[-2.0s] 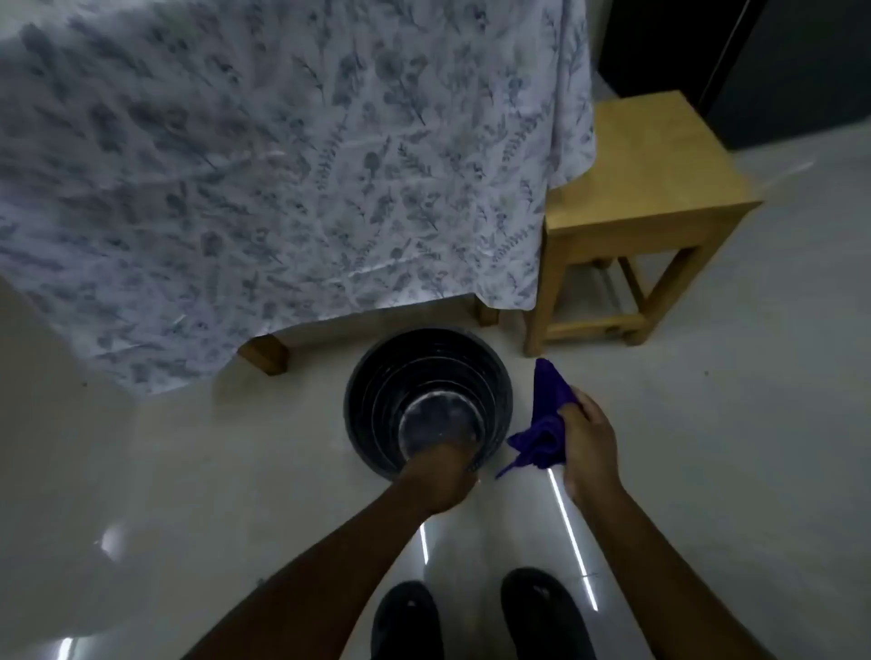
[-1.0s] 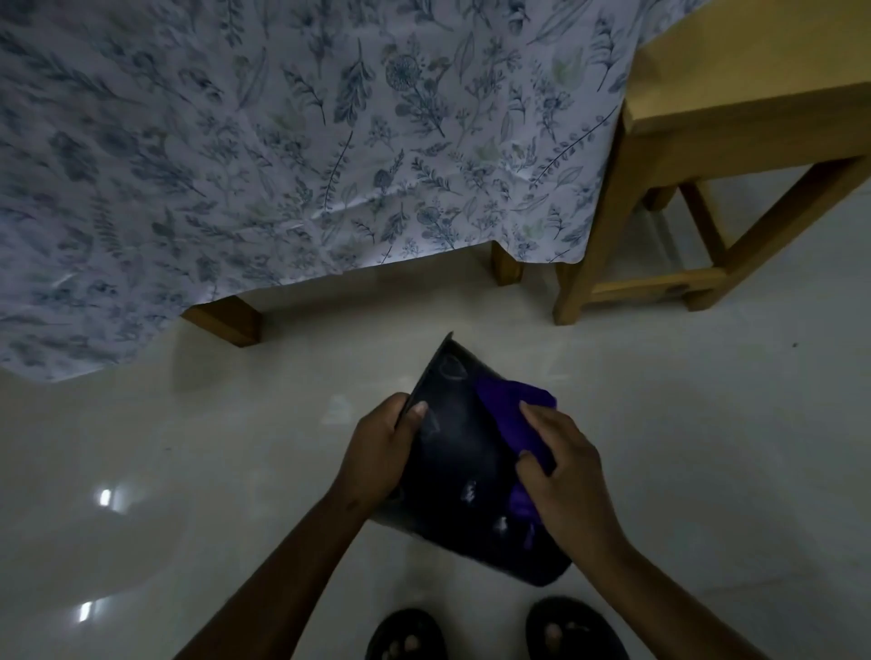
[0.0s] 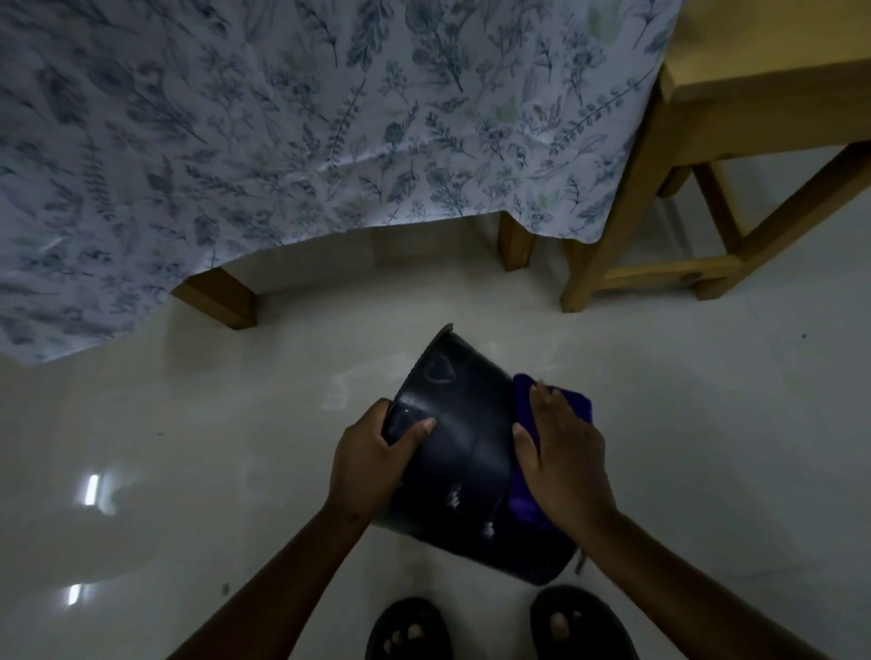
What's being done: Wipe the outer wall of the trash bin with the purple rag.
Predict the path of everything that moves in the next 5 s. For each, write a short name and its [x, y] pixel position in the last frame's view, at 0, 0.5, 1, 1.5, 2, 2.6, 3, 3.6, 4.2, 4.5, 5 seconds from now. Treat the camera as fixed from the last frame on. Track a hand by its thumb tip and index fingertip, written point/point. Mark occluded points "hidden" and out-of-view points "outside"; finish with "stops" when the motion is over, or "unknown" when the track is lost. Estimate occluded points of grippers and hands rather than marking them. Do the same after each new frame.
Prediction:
black trash bin: [476, 456] [478, 455] [482, 438] [489, 421] [486, 427] [476, 446] [479, 432] [477, 442] [476, 446] [474, 448] [486, 431]
purple rag: [539, 438] [519, 432] [501, 434] [515, 441] [508, 451] [505, 436] [505, 453] [492, 421] [511, 414] [493, 422] [518, 411]
left hand: [429, 417]/[410, 418] [424, 418]/[408, 417] [434, 373]/[424, 384] [427, 367]/[423, 372] [421, 377]/[417, 382] [434, 373]/[430, 369] [424, 369]/[420, 372] [422, 372]/[417, 375] [426, 367]/[419, 369] [428, 363]/[422, 365] [427, 399]/[422, 395]
right hand: [518, 426]/[534, 386] [498, 426]/[497, 386] [477, 461]/[474, 410] [489, 476]/[488, 422] [477, 492]/[479, 436] [478, 439]/[482, 390] [479, 489]/[474, 435] [468, 416]/[471, 371] [496, 391]/[500, 358] [468, 402]/[473, 360] [489, 376]/[490, 339]

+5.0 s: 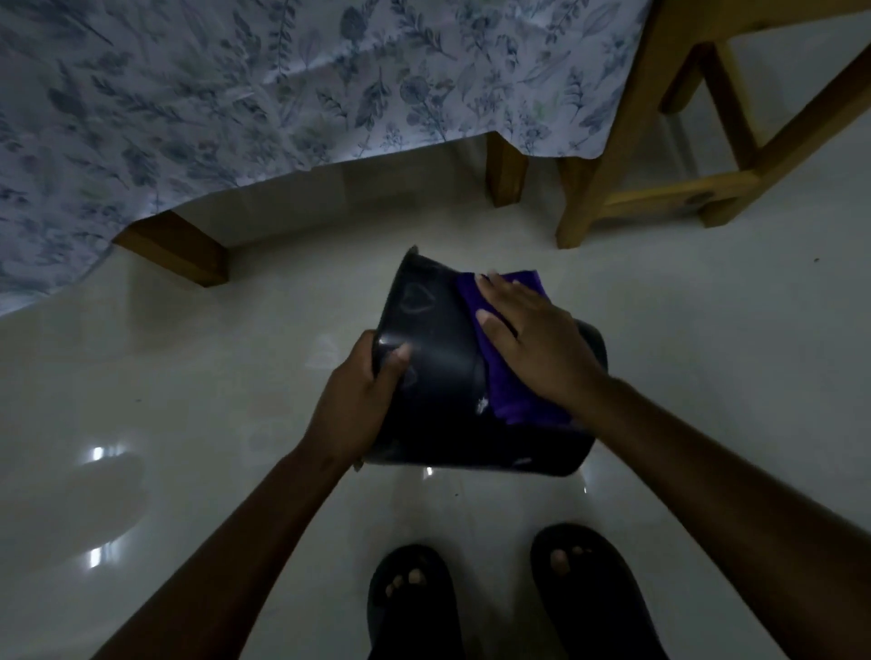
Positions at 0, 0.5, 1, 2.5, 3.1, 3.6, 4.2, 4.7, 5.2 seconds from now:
black trash bin: [476, 372] [466, 379] [463, 384] [465, 381] [462, 382] [462, 399] [464, 386] [463, 388] [469, 378]
purple rag: [512, 350] [501, 354] [496, 357] [491, 357] [491, 369] [493, 382] [478, 390] [483, 396] [492, 394]
left hand: [410, 341]/[405, 337] [402, 303]/[398, 317] [402, 298]/[396, 316] [398, 295]/[398, 313] [399, 283]/[396, 306] [384, 311]/[383, 324] [389, 288]/[387, 300] [391, 316]/[392, 332] [413, 284]/[409, 303]
right hand: [479, 313]/[479, 273] [476, 315]/[472, 278] [475, 327]/[475, 289] [464, 337]/[467, 291] [463, 376]/[462, 326] [466, 396]/[459, 348] [453, 419]/[442, 367] [459, 422]/[450, 369] [460, 430]/[460, 370]

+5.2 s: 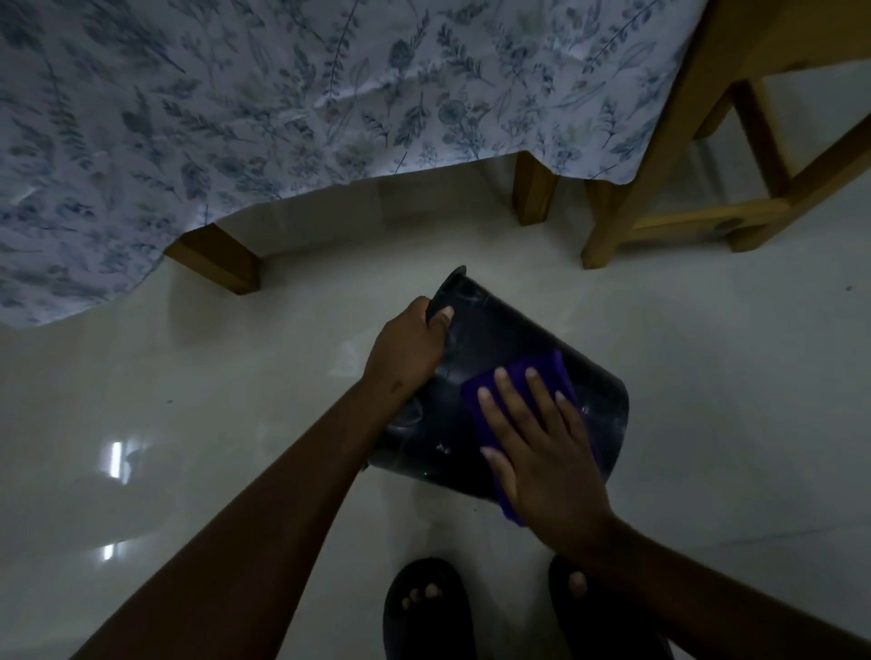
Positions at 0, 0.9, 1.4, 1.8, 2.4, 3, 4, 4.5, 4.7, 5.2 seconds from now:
black trash bin: [497, 395] [505, 381] [497, 394] [497, 394] [513, 371] [507, 386] [503, 390] [504, 382] [504, 383] [501, 393]
purple rag: [520, 412] [526, 406] [519, 392] [516, 391] [533, 360] [536, 377] [510, 413] [522, 390] [515, 388] [512, 394]
left hand: [446, 301]/[440, 319] [443, 316]/[444, 308] [444, 314]/[441, 315] [442, 312]/[440, 313] [430, 342]/[432, 342] [443, 308]/[447, 323] [447, 298]/[445, 318] [438, 303]/[441, 326] [438, 302]/[441, 328] [426, 330]/[431, 356]
right hand: [487, 446]/[489, 387] [499, 437]/[494, 383] [490, 400]/[487, 349] [488, 396]/[483, 346] [508, 335]/[507, 292] [516, 368]/[516, 322] [487, 456]/[469, 407] [504, 415]/[492, 363] [497, 398]/[484, 348] [485, 416]/[480, 358]

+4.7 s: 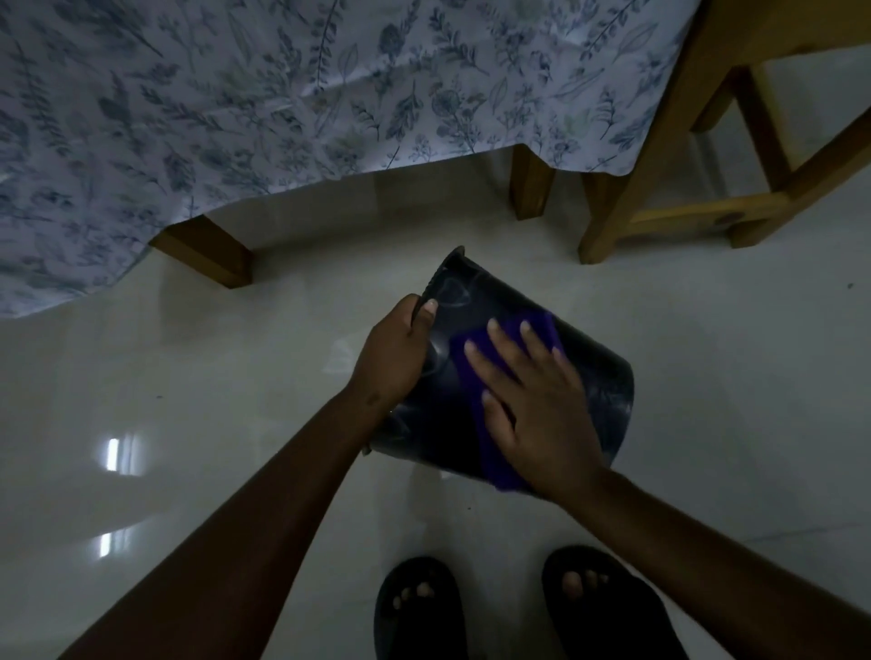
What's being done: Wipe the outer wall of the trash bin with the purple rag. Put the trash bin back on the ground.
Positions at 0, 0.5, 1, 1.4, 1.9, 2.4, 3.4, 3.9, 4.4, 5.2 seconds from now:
black trash bin: [497, 380] [494, 391] [494, 398] [499, 389] [500, 371] [512, 359] [498, 389] [486, 400] [407, 316] [413, 339]
purple rag: [508, 385] [504, 392] [496, 398] [508, 409] [517, 396] [547, 347] [503, 395] [540, 386] [595, 371] [646, 371]
left hand: [429, 297]/[432, 324] [416, 325]/[421, 353] [403, 353]/[411, 379] [407, 336]/[414, 363] [428, 288]/[431, 312] [423, 348]/[432, 363] [424, 316]/[426, 343] [433, 347]/[426, 366] [452, 412]/[448, 405] [497, 410]/[485, 378]
right hand: [489, 395]/[477, 344] [477, 414]/[473, 354] [472, 428]/[462, 365] [478, 458]/[463, 396] [476, 453]/[480, 375] [517, 333]/[515, 278] [467, 441]/[469, 372] [541, 334]/[533, 309] [630, 305]/[609, 281] [690, 290]/[662, 259]

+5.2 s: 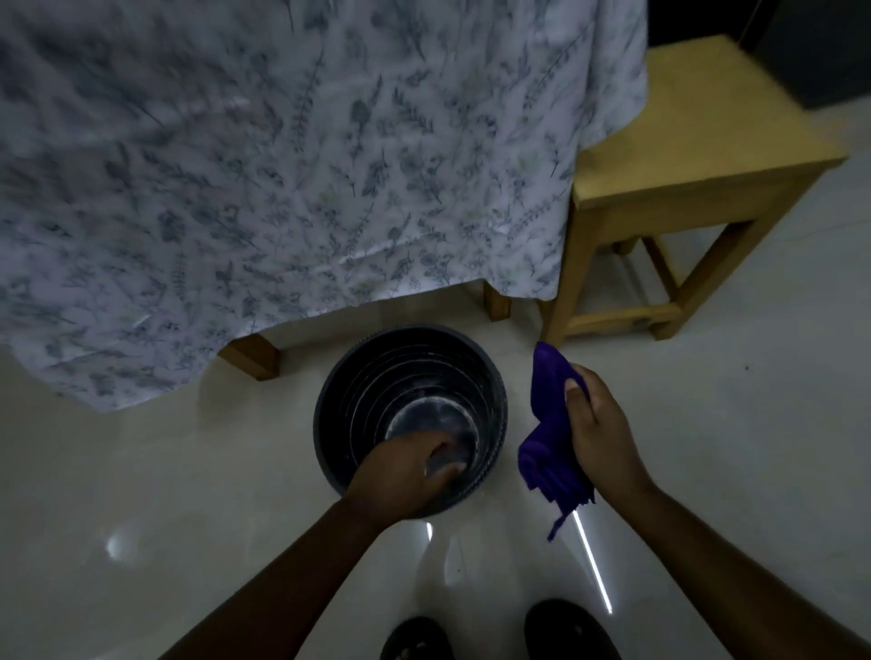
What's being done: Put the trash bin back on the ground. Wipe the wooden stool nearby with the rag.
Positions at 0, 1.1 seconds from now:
purple rag: [554, 433] [674, 153]
left hand: [463, 462]/[457, 442] [560, 229]/[548, 222]
right hand: [570, 381]/[558, 362] [641, 160]/[662, 125]

